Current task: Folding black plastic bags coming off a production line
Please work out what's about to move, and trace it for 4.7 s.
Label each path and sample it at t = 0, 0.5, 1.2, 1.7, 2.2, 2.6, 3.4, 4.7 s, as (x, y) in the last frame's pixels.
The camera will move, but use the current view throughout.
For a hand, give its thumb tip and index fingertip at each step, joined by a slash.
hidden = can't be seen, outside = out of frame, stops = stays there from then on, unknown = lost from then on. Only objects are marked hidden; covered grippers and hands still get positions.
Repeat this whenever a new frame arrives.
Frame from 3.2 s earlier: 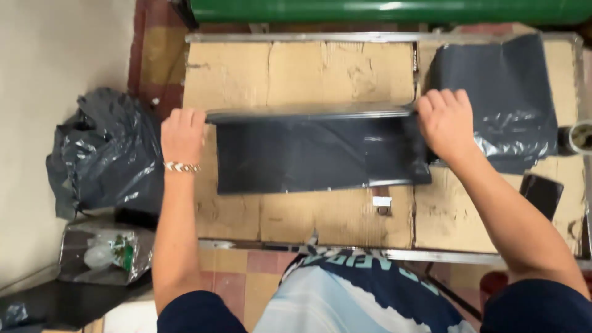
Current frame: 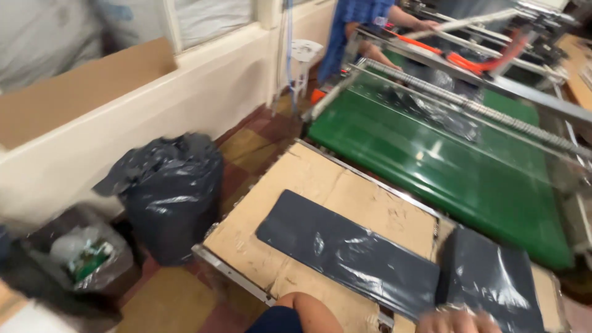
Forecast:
black plastic bag: (347, 252) (347, 252) (353, 249) (350, 245) (348, 265) (368, 300) (384, 306) (507, 284)
right hand: (514, 314)/(475, 308) (374, 190)/(349, 187) (365, 249)/(373, 233) (384, 261)/(401, 247) (313, 285)/(318, 265) outside/(348, 327) outside (469, 319)/(475, 324)

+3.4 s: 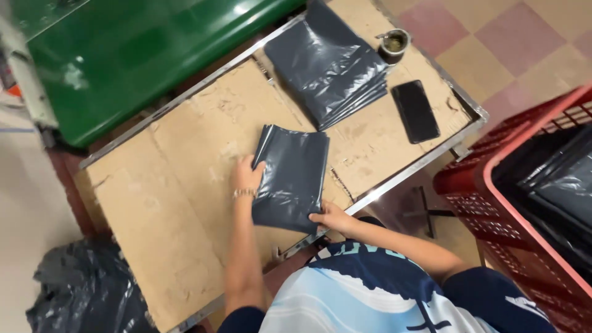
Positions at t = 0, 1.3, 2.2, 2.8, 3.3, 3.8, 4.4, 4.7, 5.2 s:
black plastic bag: (291, 179) (322, 62) (328, 53) stops
black plastic bag: hidden hidden outside (149, 44) (144, 220) (184, 246) (164, 137) (177, 126) (195, 151)
left hand: (265, 164)/(255, 159) (309, 75)/(286, 59) (181, 119)/(198, 115) (157, 117)/(156, 120) (157, 302)/(149, 269) (53, 255)/(56, 210) (46, 135)/(39, 129) (152, 235)/(143, 246) (171, 263)/(162, 268)
right hand: (306, 215)/(306, 210) (332, 116)/(337, 114) (311, 172)/(308, 163) (313, 155)/(310, 152) (312, 147)/(325, 105) (333, 233)/(309, 200) (269, 107)/(271, 105) (284, 139)/(287, 136) (328, 165)/(330, 164)

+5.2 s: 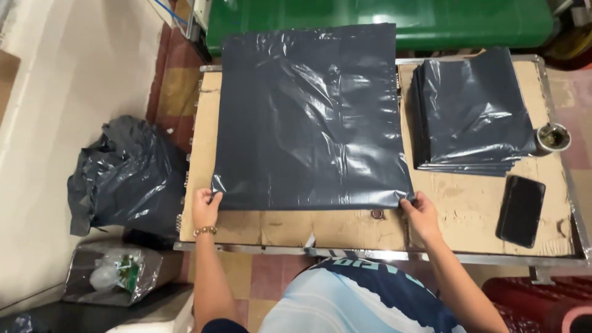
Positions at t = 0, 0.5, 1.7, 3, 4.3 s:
black plastic bag: (310, 120) (302, 151) (299, 149) (291, 157) (288, 156)
left hand: (220, 191)/(210, 190) (264, 217)/(245, 200) (308, 122)/(302, 101) (236, 102)/(224, 87) (204, 139)/(204, 138)
right hand: (401, 202)/(403, 203) (369, 230)/(373, 208) (361, 80)/(382, 50) (321, 118)/(321, 99) (396, 143)/(394, 139)

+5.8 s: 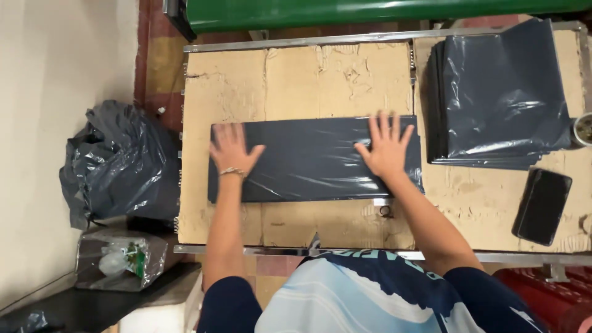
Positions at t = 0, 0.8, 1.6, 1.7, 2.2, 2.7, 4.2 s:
black plastic bag: (314, 159) (325, 172) (368, 181) (368, 180) (363, 178) (397, 147) (487, 97)
left hand: (261, 149)/(238, 123) (279, 243)/(276, 234) (316, 179)/(313, 181) (315, 180)/(312, 181) (355, 155)/(347, 147) (369, 159)/(365, 140) (271, 163)/(263, 153)
right hand: (354, 144)/(370, 115) (289, 225)/(282, 205) (371, 225)/(368, 224) (374, 225)/(372, 229) (371, 223)/(368, 220) (424, 223)/(428, 190) (397, 179)/(395, 185)

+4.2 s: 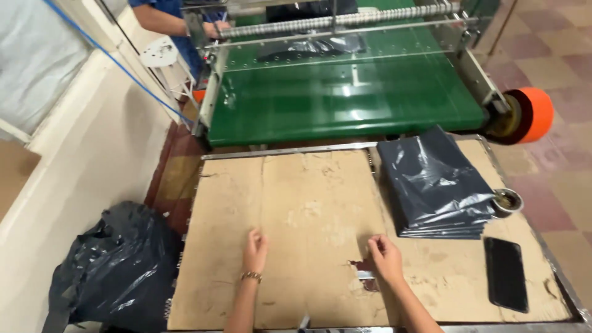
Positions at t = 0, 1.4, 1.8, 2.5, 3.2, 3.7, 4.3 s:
left hand: (265, 236)/(259, 230) (251, 240)/(250, 242) stops
right hand: (370, 241)/(369, 246) (353, 237)/(358, 224) stops

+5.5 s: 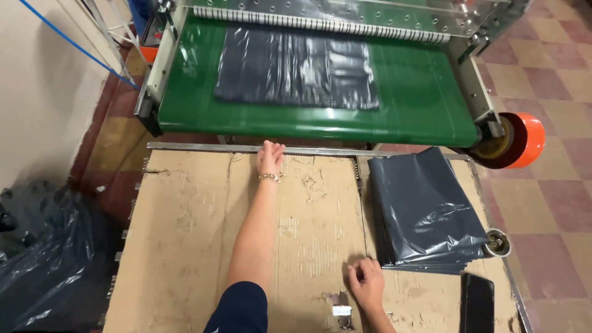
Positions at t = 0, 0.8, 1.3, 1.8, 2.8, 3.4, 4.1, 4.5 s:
black plastic bag: (296, 68) (259, 203) (240, 296) (253, 230) (280, 238) (275, 251) (269, 230) (271, 231)
left hand: (266, 140)/(272, 143) outside unknown
right hand: (350, 265)/(355, 272) (357, 248)/(400, 235) outside/(349, 321) (367, 252)/(366, 244) (388, 326)/(389, 327) outside/(306, 319) (324, 230)/(330, 208) (328, 172)/(346, 157)

